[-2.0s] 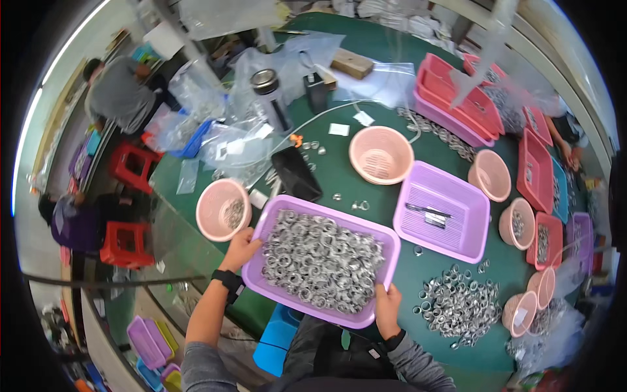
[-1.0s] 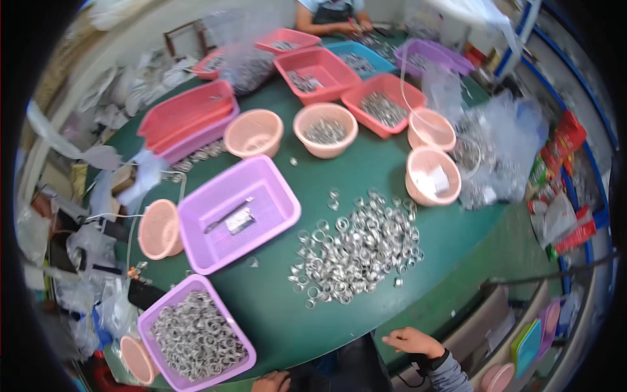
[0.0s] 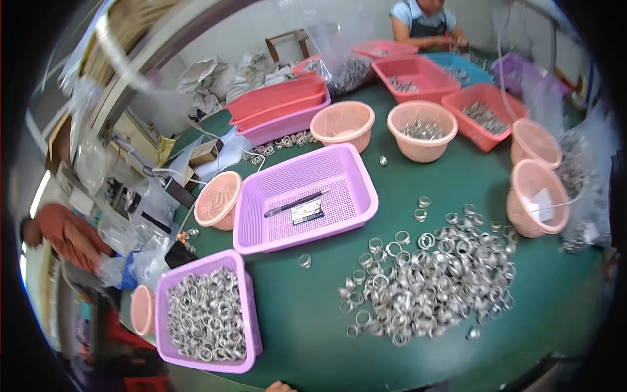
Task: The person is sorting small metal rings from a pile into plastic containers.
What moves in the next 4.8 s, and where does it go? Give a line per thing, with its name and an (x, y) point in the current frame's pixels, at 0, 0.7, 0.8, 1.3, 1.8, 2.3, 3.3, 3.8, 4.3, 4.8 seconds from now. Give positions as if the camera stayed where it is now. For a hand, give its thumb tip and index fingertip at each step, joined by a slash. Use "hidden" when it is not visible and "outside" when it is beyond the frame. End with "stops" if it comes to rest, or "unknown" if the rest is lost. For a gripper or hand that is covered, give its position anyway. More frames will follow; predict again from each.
left hand: outside outside outside/(301, 390) outside unknown
right hand: (341, 345)/(339, 335) (372, 348)/(368, 343) (382, 350)/(379, 345) outside unknown

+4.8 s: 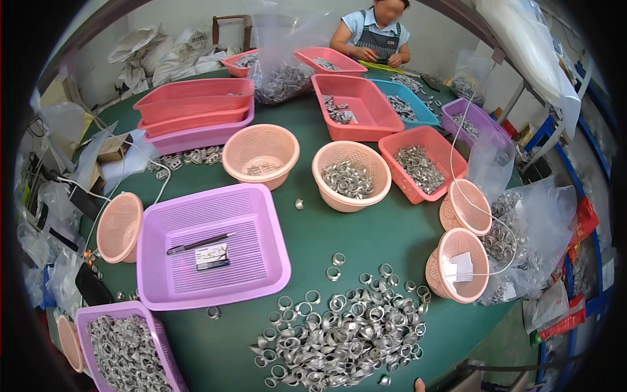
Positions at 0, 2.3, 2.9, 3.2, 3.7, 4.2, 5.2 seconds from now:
black pen: (200, 243) (200, 243) (212, 235) (206, 199) (331, 298) (393, 227) (393, 227)

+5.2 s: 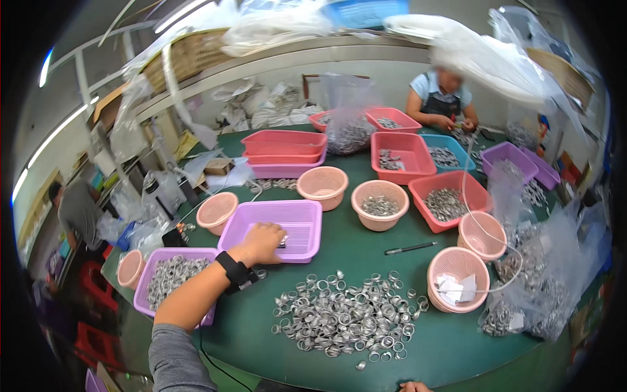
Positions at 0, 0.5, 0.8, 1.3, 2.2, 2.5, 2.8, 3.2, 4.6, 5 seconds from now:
empty purple basket with a label: (271, 231) (336, 273) outside outside outside stops
small bunch of silver rings: hidden hidden hidden hidden (348, 373) (348, 370) (354, 379) outside (348, 377) outside
silver ring: hidden hidden hidden hidden hidden hidden (320, 364) (325, 391) hidden hidden
silver ring: hidden hidden hidden hidden hidden hidden hidden hidden (325, 373) (322, 391)
left hand: (284, 261)/(289, 240) (311, 337)/(317, 329) outside outside (333, 362)/(334, 352) (329, 357)/(326, 354) (313, 361)/(313, 361) (325, 391)/outside (318, 371)/(317, 369) (315, 386)/(322, 383)
right hand: (411, 383)/(403, 391) (430, 373)/(425, 359) outside outside (350, 379)/(354, 372) (350, 375)/(354, 367) (355, 379)/(354, 371) (338, 391)/(337, 382) (352, 377)/(350, 376) outside

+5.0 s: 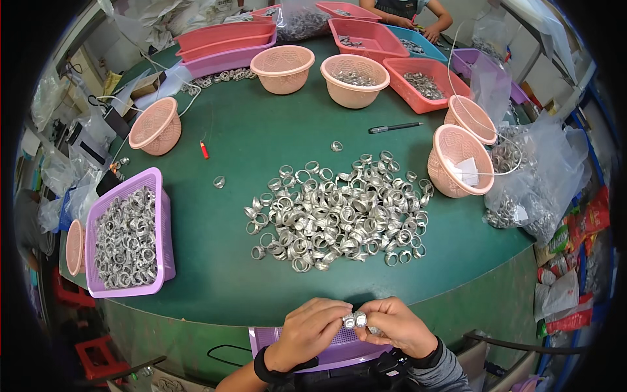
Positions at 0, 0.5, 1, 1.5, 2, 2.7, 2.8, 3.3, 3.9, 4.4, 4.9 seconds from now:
empty purple basket with a label: (321, 348) (321, 348) (321, 348) (321, 348) (321, 348) (321, 348) (321, 348) (321, 348) (345, 340) (327, 330) (342, 344)
small bunch of silver rings: (365, 322) (376, 333) (373, 328) (370, 322) (382, 327) (394, 270) (405, 293) (391, 317) (424, 325) (404, 329) (467, 224)
silver ring: hidden hidden hidden hidden hidden (359, 267) (361, 291) (360, 314) hidden hidden hidden
left hand: (337, 316)/(347, 310) (363, 330)/(371, 318) (319, 277)/(321, 272) (344, 317)/(345, 306) (370, 325)/(372, 312) (352, 279)/(353, 273) (351, 301)/(351, 293) (353, 328)/(354, 319) (340, 326)/(343, 316) (260, 336)/(254, 338) (266, 340)/(255, 347)
right hand: (365, 322)/(356, 328) (377, 312)/(363, 306) (373, 262)/(375, 257) (358, 314)/(354, 323) (384, 312)/(364, 304) (384, 270)/(386, 262) (382, 301)/(385, 292) (371, 327)/(373, 313) (418, 307)/(414, 321) (392, 330)/(394, 323) (457, 227)/(462, 221)

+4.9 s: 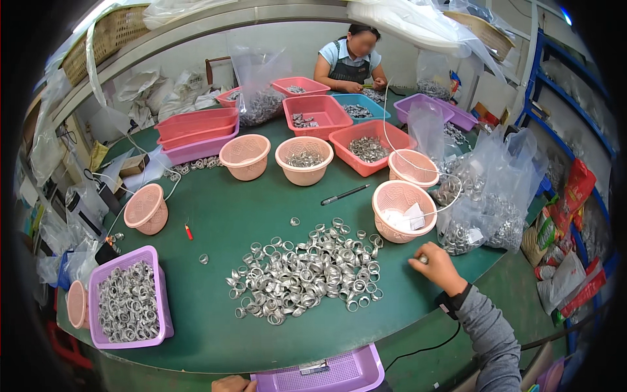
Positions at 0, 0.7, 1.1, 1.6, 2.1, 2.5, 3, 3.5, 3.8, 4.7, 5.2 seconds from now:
small bunch of silver rings: hidden hidden hidden (353, 299) (333, 345) (330, 351) (368, 315) (362, 338) (360, 336) (364, 343) (367, 346)
silver ring: hidden hidden hidden hidden hidden hidden (333, 323) (339, 345) (332, 347) (338, 357) (339, 358)
left hand: (255, 383)/(247, 389) (350, 319)/(349, 301) (320, 312)/(318, 304) (299, 326)/(299, 315) (317, 356)/(317, 352) (320, 360)/(328, 353) (331, 327)/(324, 323) (331, 344)/(336, 337) (324, 346)/(328, 340) (332, 355)/(335, 348) (329, 358)/(335, 349)
right hand: (413, 264)/(418, 258) (345, 305)/(343, 293) (366, 260)/(370, 250) (358, 306)/(358, 295) (338, 354)/(339, 338) (334, 361)/(328, 341) (355, 311)/(357, 307) (352, 343)/(346, 340) (348, 341)/(344, 339) (347, 350)/(343, 347) (349, 353)/(347, 348)

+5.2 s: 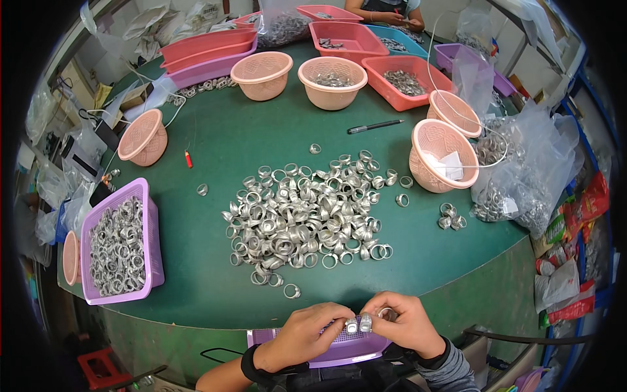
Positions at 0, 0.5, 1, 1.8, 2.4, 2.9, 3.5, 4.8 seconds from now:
small bunch of silver rings: (386, 315) (389, 289) hidden hidden hidden hidden hidden hidden
silver ring: (352, 325) (327, 328) (313, 328) hidden hidden hidden hidden hidden
silver ring: (291, 290) (291, 290) (291, 290) (294, 291) (332, 316) (342, 322) hidden hidden
silver ring: hidden hidden hidden hidden (377, 291) (354, 323) (419, 296) (392, 312)
left hand: (340, 323)/(350, 314) (322, 325)/(326, 319) (308, 329)/(311, 318) (295, 302)/(292, 296) (330, 326)/(328, 320) (341, 337)/(339, 326) (365, 297)/(362, 284) (348, 306)/(344, 295)
right hand: (364, 321)/(363, 314) (376, 291)/(375, 284) (362, 223)/(350, 237) (390, 252)/(395, 245) (381, 288)/(374, 277) (354, 320)/(340, 306) (399, 296)/(393, 288) (378, 291)/(372, 295)

